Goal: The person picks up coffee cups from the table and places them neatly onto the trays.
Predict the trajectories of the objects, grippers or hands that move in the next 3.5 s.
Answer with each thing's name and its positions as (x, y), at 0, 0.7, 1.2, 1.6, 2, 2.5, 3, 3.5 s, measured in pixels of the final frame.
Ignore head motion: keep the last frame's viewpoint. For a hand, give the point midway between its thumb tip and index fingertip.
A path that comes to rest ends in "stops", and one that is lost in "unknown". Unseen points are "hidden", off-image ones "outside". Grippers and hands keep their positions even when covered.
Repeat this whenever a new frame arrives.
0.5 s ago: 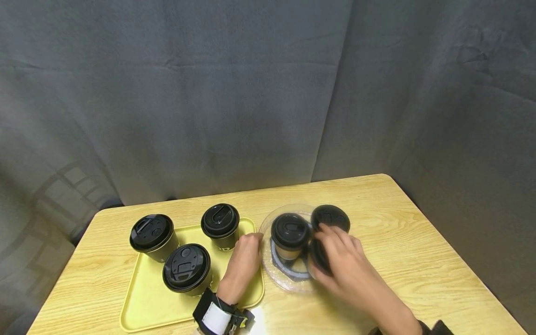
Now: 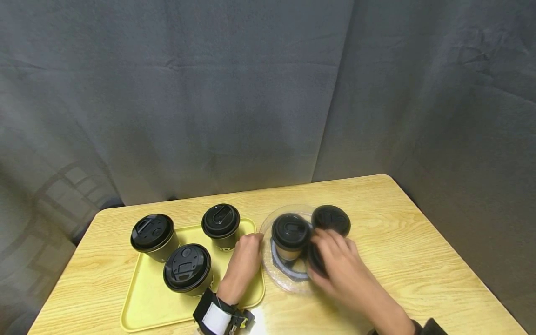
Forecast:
left hand: (262, 248) (262, 248) (262, 249) (262, 249) (262, 248) (266, 236) stops

